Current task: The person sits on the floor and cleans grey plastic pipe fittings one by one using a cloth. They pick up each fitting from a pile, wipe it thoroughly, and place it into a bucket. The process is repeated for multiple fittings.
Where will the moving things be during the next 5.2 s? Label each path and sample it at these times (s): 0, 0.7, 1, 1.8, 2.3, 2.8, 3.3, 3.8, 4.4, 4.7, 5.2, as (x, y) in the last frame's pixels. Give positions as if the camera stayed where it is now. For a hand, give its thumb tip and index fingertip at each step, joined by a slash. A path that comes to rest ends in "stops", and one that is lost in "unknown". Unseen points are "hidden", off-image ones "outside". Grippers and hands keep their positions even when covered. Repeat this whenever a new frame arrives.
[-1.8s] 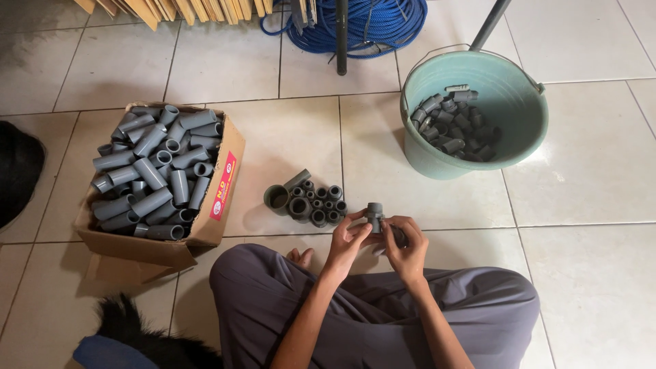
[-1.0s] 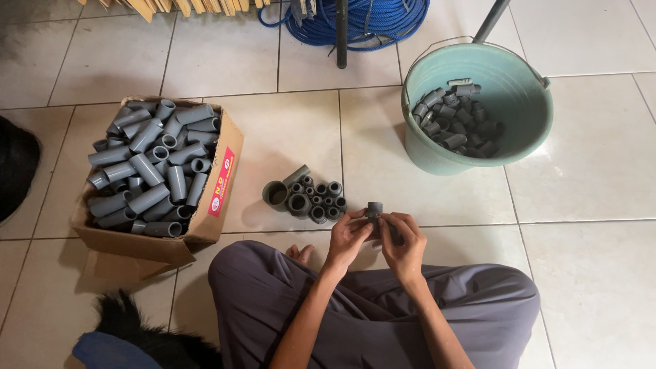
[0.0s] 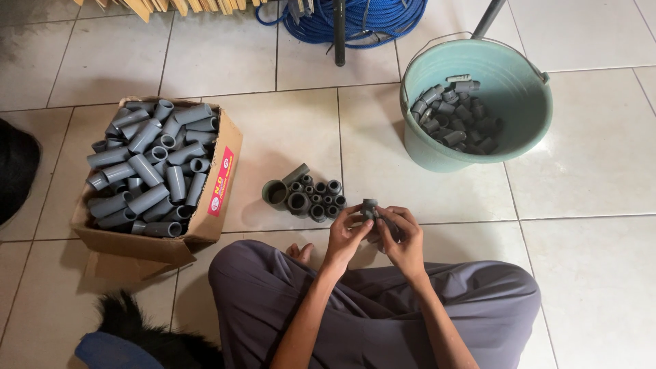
small grey-brown cloth: (391, 229) (389, 237) (404, 240) (401, 252) (402, 249) (402, 255) (403, 259) (385, 239) (384, 242) (385, 240) (388, 238)
left hand: (371, 221)/(362, 207) (354, 216)/(355, 206) (383, 237)/(375, 215) (381, 237)/(365, 220) (398, 254)/(382, 234) (393, 252)/(375, 228) (371, 225)/(363, 202) (364, 219)/(364, 206) (368, 222)/(369, 214) (370, 221)/(374, 211) (364, 216)/(364, 208)
right hand: (381, 218)/(378, 210) (395, 216)/(395, 213) (397, 233)/(396, 229) (401, 260)/(406, 268) (411, 242)/(417, 224) (399, 245)/(399, 245) (396, 224)/(396, 226) (368, 232)/(369, 222) (379, 224)/(376, 224) (382, 221)/(378, 221) (376, 224)/(373, 225)

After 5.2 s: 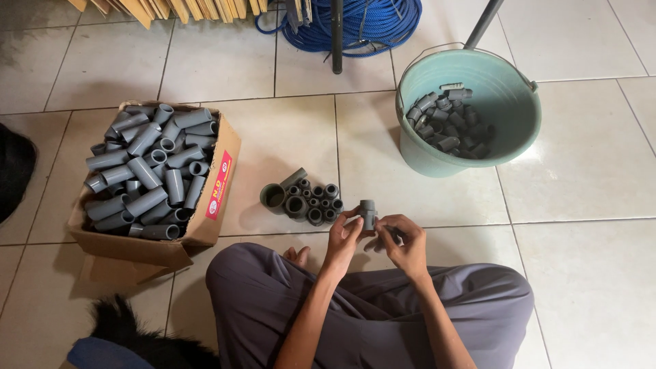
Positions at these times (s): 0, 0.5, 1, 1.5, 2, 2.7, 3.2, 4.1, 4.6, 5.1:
left hand: (362, 218)/(362, 210) (375, 230)/(366, 210) (370, 224)/(371, 208) (370, 225)/(367, 209) (369, 225)/(371, 212) (372, 226)/(368, 208) (373, 225)/(370, 213) (370, 224)/(371, 210) (369, 225)/(365, 213) (365, 221)/(365, 213)

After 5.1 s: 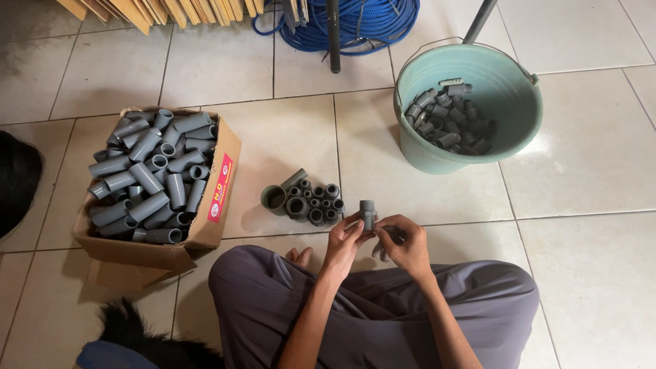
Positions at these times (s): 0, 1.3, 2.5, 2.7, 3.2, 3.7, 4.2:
grey threaded pipe fitting: (367, 215) (372, 199) (370, 201) (370, 203) (373, 203) (375, 208) (378, 210)
small grey-brown cloth: (390, 239) (389, 224) (391, 222) (388, 227) (392, 218) (394, 221) (394, 224)
left hand: (364, 220)/(364, 211) (372, 206)/(368, 190) (370, 206)/(363, 196) (373, 208)/(367, 197) (373, 207)/(368, 197) (375, 215)/(369, 207) (378, 217)/(374, 210)
right hand: (374, 231)/(374, 228) (381, 206)/(379, 205) (379, 210)/(377, 208) (380, 206)/(380, 205) (385, 205)/(385, 207) (388, 206)/(386, 206) (391, 206)/(390, 209)

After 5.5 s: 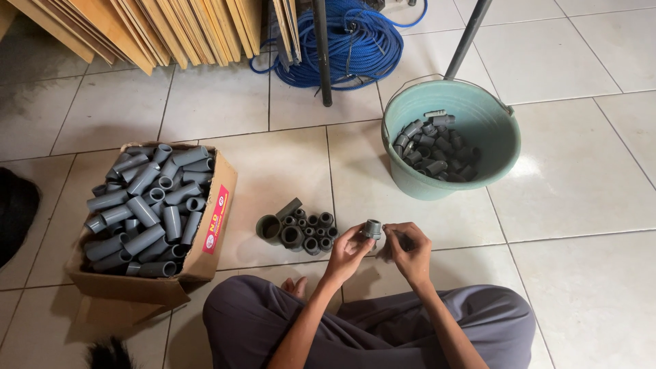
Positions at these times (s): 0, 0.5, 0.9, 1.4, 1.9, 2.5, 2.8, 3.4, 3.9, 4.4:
grey threaded pipe fitting: (372, 231) (366, 232) (367, 236) (373, 242) (367, 234) (362, 233) stops
small grey-brown cloth: (396, 244) (395, 245) (391, 245) (396, 263) (396, 247) (390, 249) (385, 250) (385, 246) (382, 263) (373, 275)
left hand: (375, 239)/(371, 224) (375, 242)/(364, 226) (370, 242)/(368, 229) (374, 246)/(371, 232) (368, 242)/(362, 227) (369, 244)/(360, 225) stops
right hand: (387, 229)/(386, 231) (382, 236)/(378, 234) (382, 235)/(377, 234) (388, 242)/(384, 242) (381, 238)/(383, 234) (374, 246)/(377, 238) (372, 242)/(373, 235) (380, 246)/(385, 231) (379, 245)/(376, 241) (365, 250)/(360, 237)

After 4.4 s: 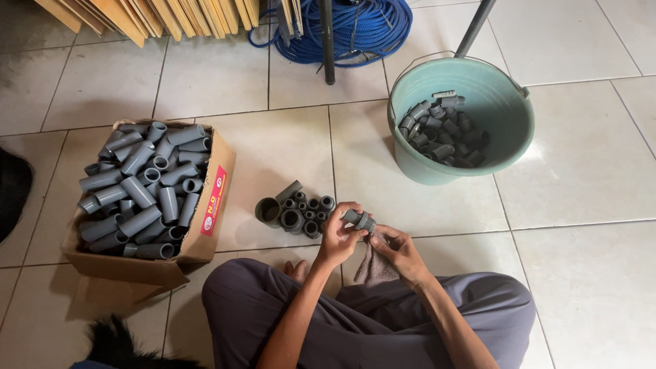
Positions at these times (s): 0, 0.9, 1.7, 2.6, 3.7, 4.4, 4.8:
grey threaded pipe fitting: (360, 220) (361, 228) (362, 226) (364, 218) (361, 216) (348, 212) (358, 218)
small grey-brown cloth: (376, 263) (378, 262) (381, 266) (380, 247) (378, 254) (389, 241) (387, 241)
left hand: (371, 230)/(363, 209) (368, 231)/(364, 220) (369, 233)/(364, 214) (372, 229)/(364, 202) (371, 232)/(358, 197) (357, 220)/(342, 199) (365, 227)/(354, 203)
right hand: (368, 238)/(363, 225) (366, 240)/(359, 234) (375, 239)/(367, 236) (367, 233)/(363, 232) (368, 234)/(361, 229) (381, 230)/(377, 220) (380, 228)/(374, 222)

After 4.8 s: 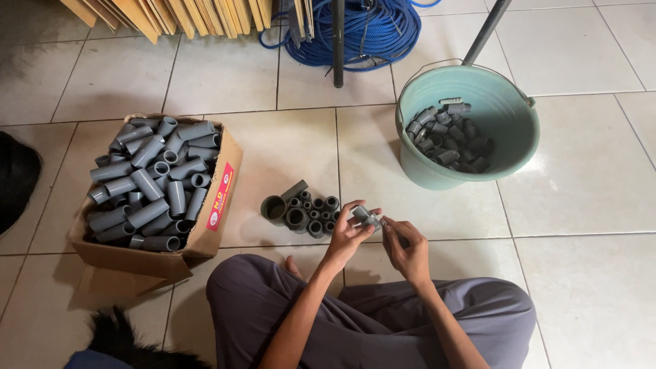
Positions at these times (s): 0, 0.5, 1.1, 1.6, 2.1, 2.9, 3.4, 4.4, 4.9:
grey threaded pipe fitting: (366, 217) (375, 217) (381, 221) (382, 223) (381, 223) (377, 223) (375, 226) (369, 215) (373, 216)
small grey-brown cloth: (395, 240) (401, 240) (401, 239) (402, 238) (400, 236) (405, 235) (405, 250) (384, 248) (375, 268)
left hand: (373, 226)/(362, 202) (377, 229)/(370, 206) (376, 219)/(382, 212) (382, 227)/(380, 210) (383, 228)/(382, 215) (369, 217)/(381, 213) (369, 219)/(372, 210) (373, 221)/(362, 195) (379, 226)/(369, 193)
right hand: (388, 227)/(382, 221) (393, 225)/(394, 221) (392, 223)/(389, 221) (396, 218)/(393, 218) (396, 217)/(393, 215) (387, 225)/(388, 223) (389, 233)/(390, 231) (383, 236)/(383, 227) (379, 239)/(371, 227)

